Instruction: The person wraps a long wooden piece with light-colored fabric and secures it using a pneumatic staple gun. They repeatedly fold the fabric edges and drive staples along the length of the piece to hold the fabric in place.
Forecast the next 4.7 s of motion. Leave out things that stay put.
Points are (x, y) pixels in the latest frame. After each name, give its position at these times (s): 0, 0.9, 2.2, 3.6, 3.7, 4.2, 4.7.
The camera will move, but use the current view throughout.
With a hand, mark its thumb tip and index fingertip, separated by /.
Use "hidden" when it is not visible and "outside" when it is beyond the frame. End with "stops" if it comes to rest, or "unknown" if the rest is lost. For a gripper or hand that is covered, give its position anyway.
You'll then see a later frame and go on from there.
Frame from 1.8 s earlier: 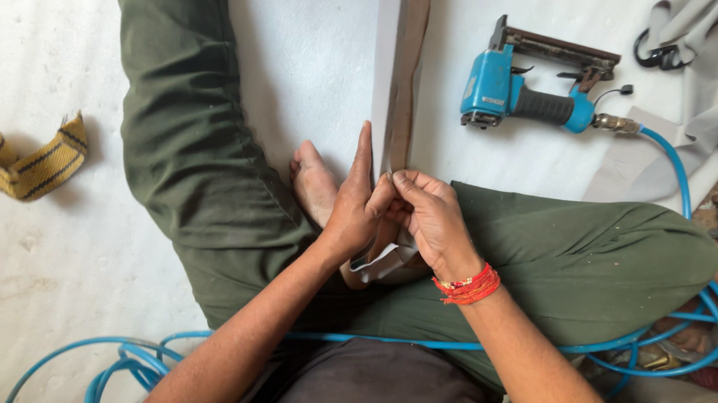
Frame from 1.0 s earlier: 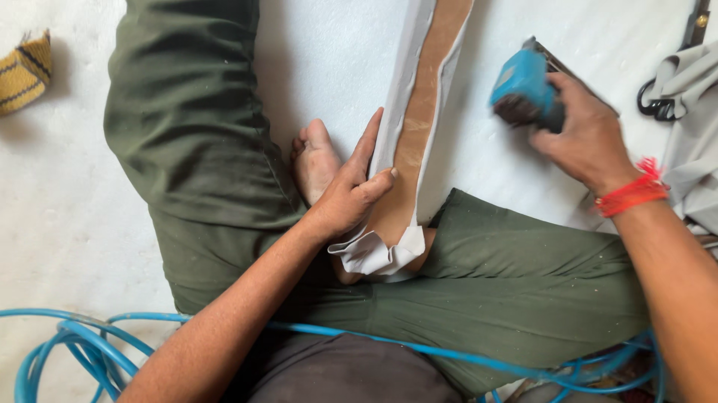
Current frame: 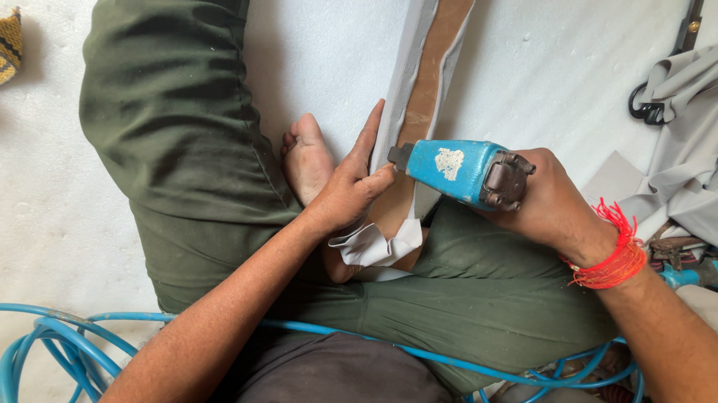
long wooden piece wrapped in light gray fabric: (417, 112) (451, 67) (459, 68) (465, 75) stops
blue pneumatic staple gun: (469, 175) (552, 119) stops
left hand: (388, 176)/(382, 104) (394, 88)/(386, 66) (419, 150)/(410, 113) (433, 203)/(439, 201) (434, 204)/(437, 202) (434, 203)/(437, 202) (458, 162)/(459, 129)
right hand: (469, 206)/(475, 190) (408, 179)/(423, 136) (427, 147)/(440, 131) (462, 124)/(461, 129) (465, 125)/(462, 129) (463, 124)/(461, 134) (462, 126)/(459, 139)

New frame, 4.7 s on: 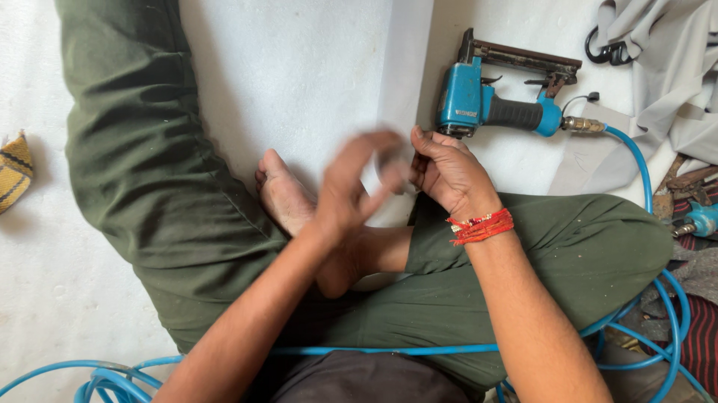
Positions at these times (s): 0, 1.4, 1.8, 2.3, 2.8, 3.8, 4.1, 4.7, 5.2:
long wooden piece wrapped in light gray fabric: (404, 78) (404, 82) (402, 78) (401, 80) (398, 83) (394, 76) (388, 81) stops
blue pneumatic staple gun: (503, 96) (503, 96) (503, 96) (503, 96) (503, 96) (503, 96) (503, 96) (504, 65) (422, 139)
left hand: (407, 166)/(397, 136) (415, 118)/(389, 67) (407, 120)/(386, 71) (406, 121)/(384, 72) (401, 59)/(359, 9) (384, 135)/(358, 89) (371, 141)/(341, 97) (372, 148)/(345, 112) (377, 153)/(346, 114)
right hand: (417, 125)/(419, 137) (421, 123)/(406, 126) (416, 132)/(403, 139) (413, 135)/(408, 143) (414, 138)/(405, 136) (395, 134)/(384, 142) (457, 121)/(487, 92) (484, 114)/(498, 71) (432, 168)/(426, 146)

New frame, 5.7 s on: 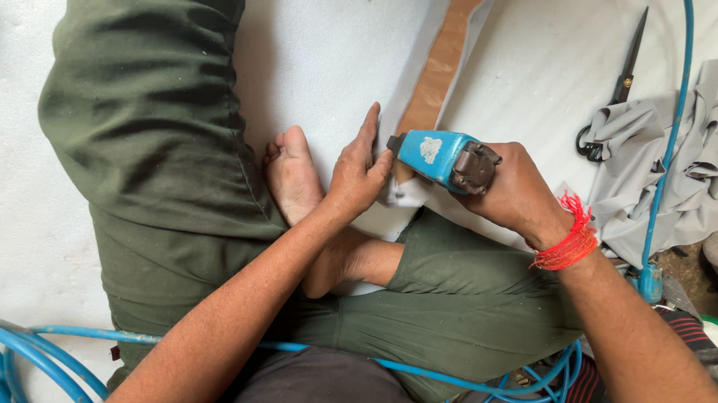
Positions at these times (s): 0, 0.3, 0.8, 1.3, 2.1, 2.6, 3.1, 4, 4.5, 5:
long wooden piece wrapped in light gray fabric: (432, 90) (436, 87) (436, 89) (440, 100) (465, 60) (479, 33) (327, 229) (364, 151) (359, 151) (350, 139)
blue pneumatic staple gun: (447, 160) (473, 143) (457, 138) (542, 128) (588, 159) stops
left hand: (390, 158)/(371, 104) (393, 160)/(381, 111) (396, 160)/(384, 109) (392, 193)/(375, 145) (404, 181)/(393, 161) (426, 125)/(412, 92) (316, 155)/(386, 159) (362, 197)/(360, 103) (363, 219)/(380, 93) (446, 91)/(500, 3)
right hand: (455, 189)/(456, 174) (460, 173)/(467, 159) (454, 167)/(462, 152) (526, 161)/(564, 114) (420, 169)/(423, 155) (423, 187)/(420, 162) (498, 172)/(511, 127) (481, 48)/(485, 24) (477, 45)/(479, 31) (477, 70)/(453, 57)

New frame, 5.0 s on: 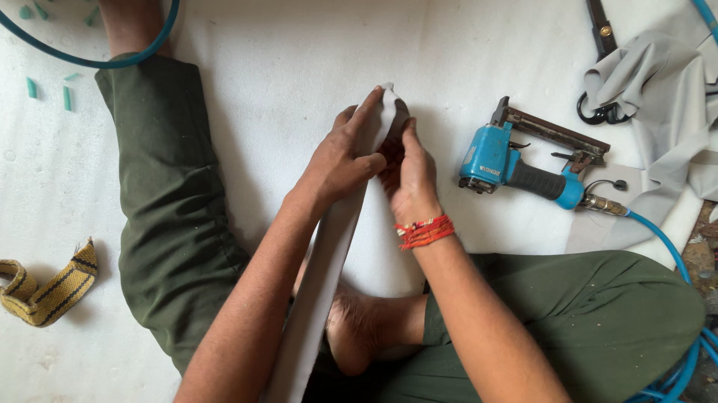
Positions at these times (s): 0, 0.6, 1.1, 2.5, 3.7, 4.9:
long wooden piece wrapped in light gray fabric: (333, 241) (337, 243) (338, 247) (343, 248) (371, 238) (372, 213)
left hand: (377, 168)/(376, 83) (378, 169)/(387, 94) (380, 169)/(383, 94) (385, 169)/(369, 82) (397, 189)/(348, 122) (398, 40)/(370, 8)
right hand: (416, 121)/(392, 124) (442, 116)/(402, 126) (409, 95)/(396, 100) (402, 98)/(395, 106) (413, 54)/(399, 64) (407, 62)/(392, 71)

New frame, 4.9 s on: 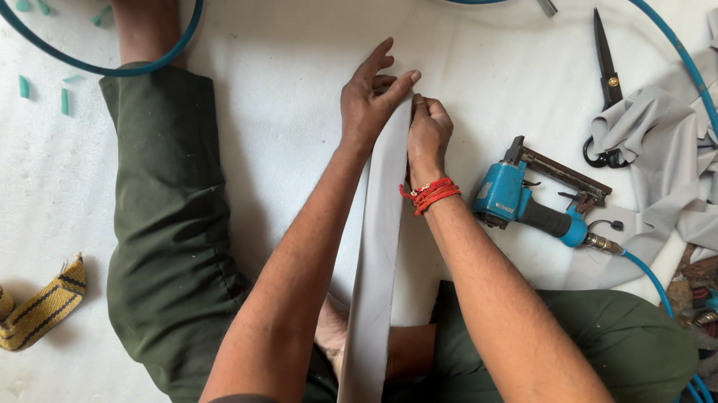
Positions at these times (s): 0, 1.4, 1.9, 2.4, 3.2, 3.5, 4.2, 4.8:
long wooden piece wrapped in light gray fabric: (378, 246) (364, 246) (363, 242) (367, 240) (361, 253) (361, 255) (359, 263) (354, 271)
left hand: (416, 76)/(388, 42) (401, 109)/(392, 67) (395, 106)/(378, 79) (403, 54)/(390, 34) (393, 108)/(382, 77) (391, 103)/(382, 65) (368, 115)/(368, 102) (357, 143)/(357, 120)
right hand: (422, 96)/(405, 103) (409, 94)/(399, 98) (413, 92)/(400, 97) (413, 93)/(401, 98) (409, 91)/(397, 98) (403, 91)/(392, 98) (372, 94)/(366, 102) (513, 265)/(541, 192)

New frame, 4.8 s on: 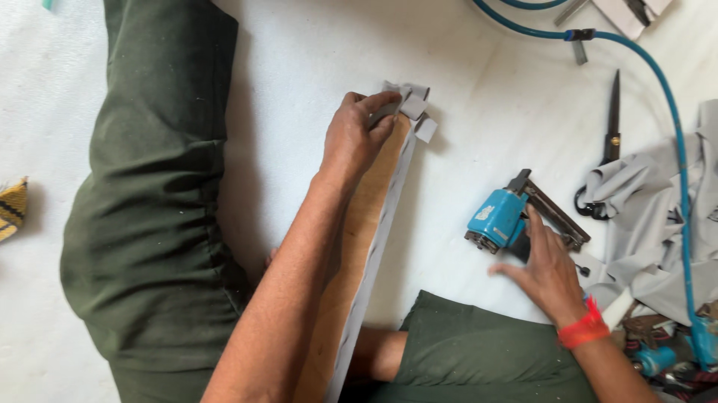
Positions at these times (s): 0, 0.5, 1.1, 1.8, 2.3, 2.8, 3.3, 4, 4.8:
long wooden piece wrapped in light gray fabric: (359, 246) (363, 242) (360, 238) (359, 251) (371, 267) (389, 260) (376, 255) (385, 245) (386, 251)
blue pneumatic staple gun: (521, 222) (468, 128) (445, 104) (513, 161) (523, 161) stops
left hand: (391, 119)/(395, 96) (392, 121)/(390, 96) (392, 124)/(392, 94) (401, 167)/(361, 96) (389, 251)/(409, 177) (410, 242)/(428, 178) (429, 133)/(408, 82) (458, 128)/(434, 71) (451, 153)/(441, 103)
right hand: (498, 266)/(538, 204) (458, 164)/(467, 136) (443, 142)/(442, 116) (527, 196)/(530, 142) (440, 132)/(435, 138) (456, 125)/(450, 130) (449, 138)/(444, 143) (460, 142)/(442, 138) (464, 137)/(448, 144)

